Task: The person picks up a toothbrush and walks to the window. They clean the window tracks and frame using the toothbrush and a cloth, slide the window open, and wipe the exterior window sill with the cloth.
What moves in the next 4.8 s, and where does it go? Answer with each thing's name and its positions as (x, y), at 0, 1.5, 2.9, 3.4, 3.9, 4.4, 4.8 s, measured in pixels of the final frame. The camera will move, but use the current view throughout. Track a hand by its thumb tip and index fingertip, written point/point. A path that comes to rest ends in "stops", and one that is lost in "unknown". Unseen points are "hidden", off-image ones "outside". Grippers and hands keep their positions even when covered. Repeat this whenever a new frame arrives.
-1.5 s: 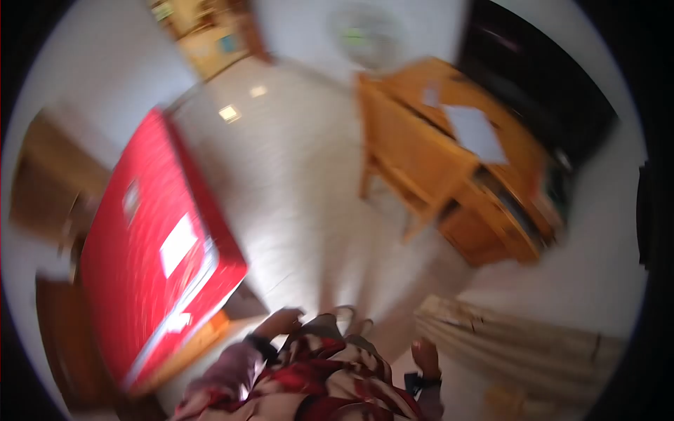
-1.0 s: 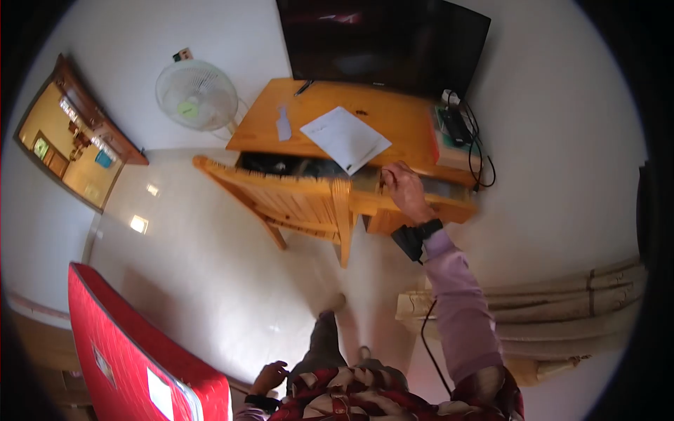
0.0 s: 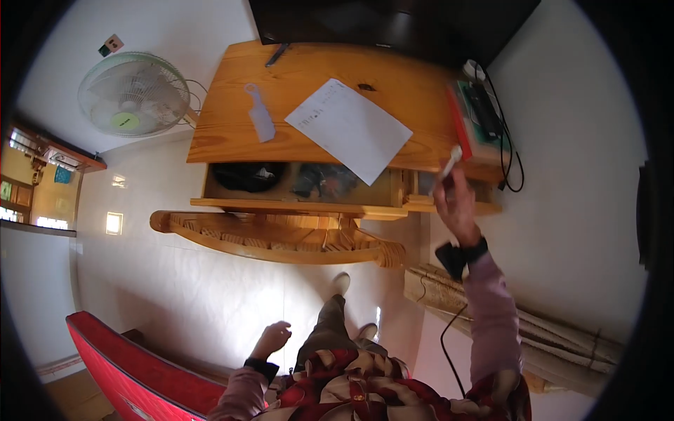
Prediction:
white toothbrush: (451, 163) outside outside outside outside outside outside
left hand: (288, 331)/(289, 325) outside outside outside outside outside outside
right hand: (438, 185)/(442, 175) outside outside outside outside outside outside

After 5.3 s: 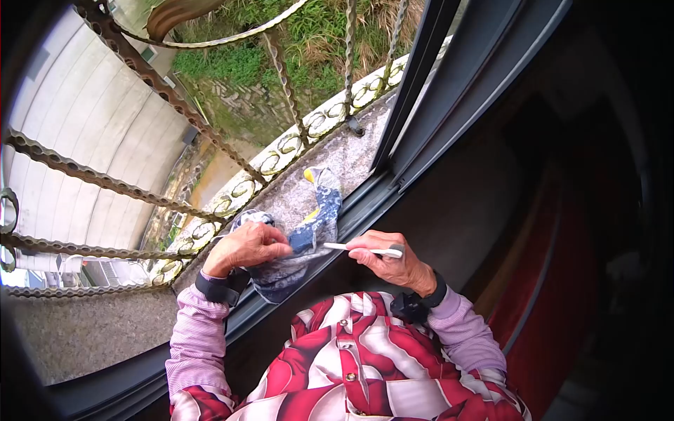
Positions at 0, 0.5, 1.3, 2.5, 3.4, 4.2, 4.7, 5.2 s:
white toothbrush: (363, 249) (411, 238) (414, 230) (437, 206) (394, 200) (379, 209) (369, 201) (269, 283)
blue-grey patterned cloth: (300, 234) (302, 231) (293, 237) (302, 210) (290, 201) (291, 209) (295, 210) (245, 243)
left hand: (287, 251)/(284, 245) (312, 189)/(308, 195) (291, 184)/(292, 192) (332, 172)/(339, 176) (349, 196)/(361, 187) (349, 225)/(350, 216) (276, 235)/(283, 207) (198, 249)/(204, 227)
right hand: (352, 256)/(350, 247) (404, 233)/(400, 231) (405, 221)/(401, 221) (455, 177)/(412, 158) (382, 194)/(382, 185) (370, 198)/(370, 194) (358, 193)/(363, 197) (252, 294)/(257, 289)

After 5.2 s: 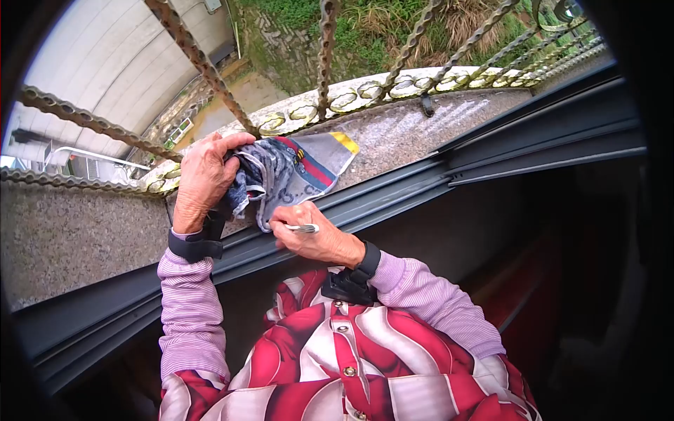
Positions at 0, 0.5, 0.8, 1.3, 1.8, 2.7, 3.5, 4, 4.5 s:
white toothbrush: (297, 227) (368, 214) (330, 218) (228, 243) (301, 211) (393, 195) (430, 164) (363, 187) (393, 205)
blue-grey patterned cloth: (286, 174) (283, 176) (278, 179) (239, 200) (251, 193) (300, 190) (299, 164) (292, 168) (286, 166)
left hand: (228, 162)/(246, 139) (229, 170)/(248, 150) (201, 180)/(215, 158) (164, 219)/(171, 197) (177, 208)/(190, 188) (261, 187)/(279, 174) (259, 163)/(269, 137) (237, 156)/(244, 145) (292, 226)/(291, 221)
right hand: (274, 234)/(280, 230) (345, 208)/(347, 205) (310, 217)/(312, 217) (213, 249)/(216, 249) (282, 218)/(287, 215) (379, 192)/(379, 189) (412, 155)/(411, 154) (353, 175)/(345, 167) (380, 194)/(377, 180)

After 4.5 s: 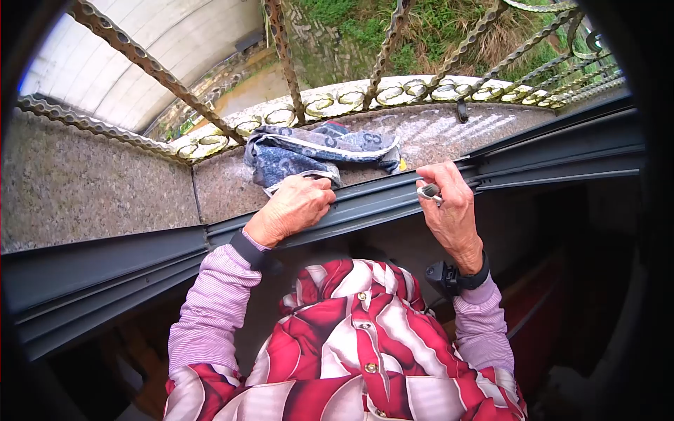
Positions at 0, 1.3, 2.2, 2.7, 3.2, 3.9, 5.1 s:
white toothbrush: (435, 197) (474, 232) (469, 229) (395, 159) (431, 128) (483, 165) (375, 226)
blue-grey patterned cloth: (314, 156) (314, 156) (318, 155) (320, 158) (327, 143) (328, 164) (337, 170)
left hand: (327, 208)/(326, 203) (345, 40)/(349, 45) (341, 147)/(347, 138) (373, 124)/(368, 117) (292, 140)/(288, 132) (282, 196)/(286, 179) (265, 188)/(269, 175)
right hand: (424, 185)/(423, 171) (468, 212)/(470, 208) (460, 209)/(465, 203) (378, 146)/(381, 126) (411, 115)/(412, 93) (469, 130)/(459, 129) (355, 219)/(354, 215)

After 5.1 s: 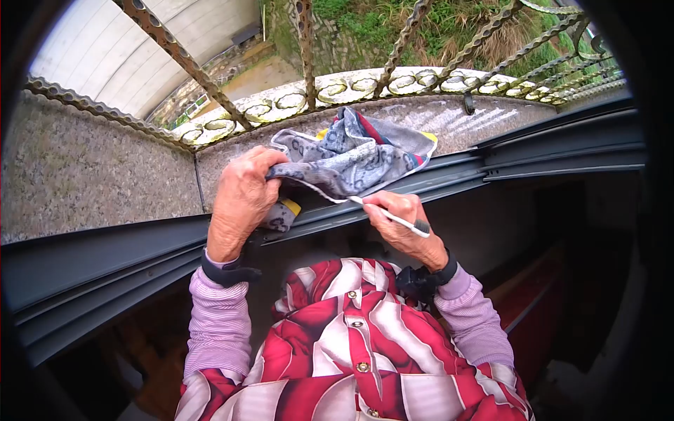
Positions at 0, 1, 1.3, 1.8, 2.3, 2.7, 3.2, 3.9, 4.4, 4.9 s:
white toothbrush: (390, 216) (463, 196) (478, 185) (418, 196) (413, 213) (509, 233) (512, 246) (500, 203) (476, 190) (395, 208)
blue-grey patterned cloth: (342, 161) (383, 157) (408, 144) (406, 149) (392, 150) (444, 143) (433, 150) (436, 153) (425, 152) (400, 155)
left hand: (276, 175)/(281, 161) (406, 202)/(409, 186) (438, 177)/(444, 164) (387, 186)/(391, 171) (352, 187)/(352, 182) (493, 185)/(502, 169) (479, 193)/(491, 161) (438, 197)/(461, 195) (440, 189)/(455, 178) (362, 171)/(368, 157)
right hand: (369, 208)/(368, 204) (460, 179)/(465, 184) (476, 169)/(477, 165) (425, 180)/(427, 179) (403, 195)/(410, 198) (509, 214)/(512, 207) (511, 229)/(516, 222) (496, 186)/(499, 185) (477, 176)/(483, 185) (395, 202)/(404, 201)

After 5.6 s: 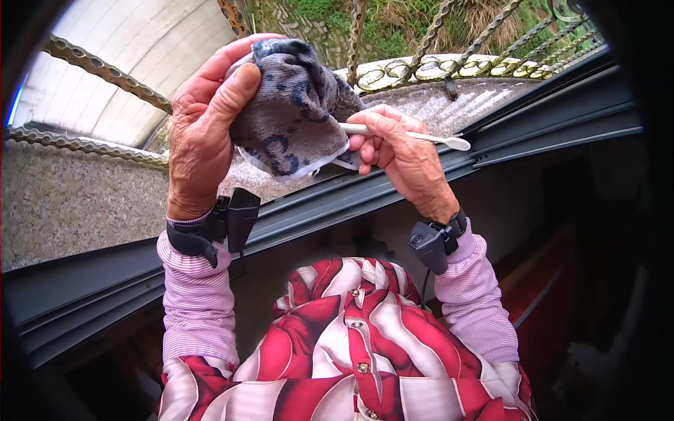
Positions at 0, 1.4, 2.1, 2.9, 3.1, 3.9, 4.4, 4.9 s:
white toothbrush: (405, 135) (465, 226) (498, 242) (393, 223) (439, 199) (467, 136) (403, 207) (439, 174)
blue-grey patterned cloth: (295, 108) (325, 154) (394, 149) (369, 151) (363, 151) (352, 145) (354, 144) (369, 150)
left hand: (260, 67)/(277, 42) (234, 153)/(248, 146) (433, 168)/(447, 153) (342, 190)/(354, 184) (350, 192)/(359, 183) (416, 143)/(422, 137) (348, 164)/(354, 156) (406, 175)/(414, 167)
right hand: (369, 114)/(353, 125) (448, 209)/(443, 206) (488, 222)/(487, 216) (385, 209)/(394, 207) (428, 185)/(433, 191) (462, 140)/(467, 141) (398, 191)/(407, 186) (450, 166)/(452, 163)

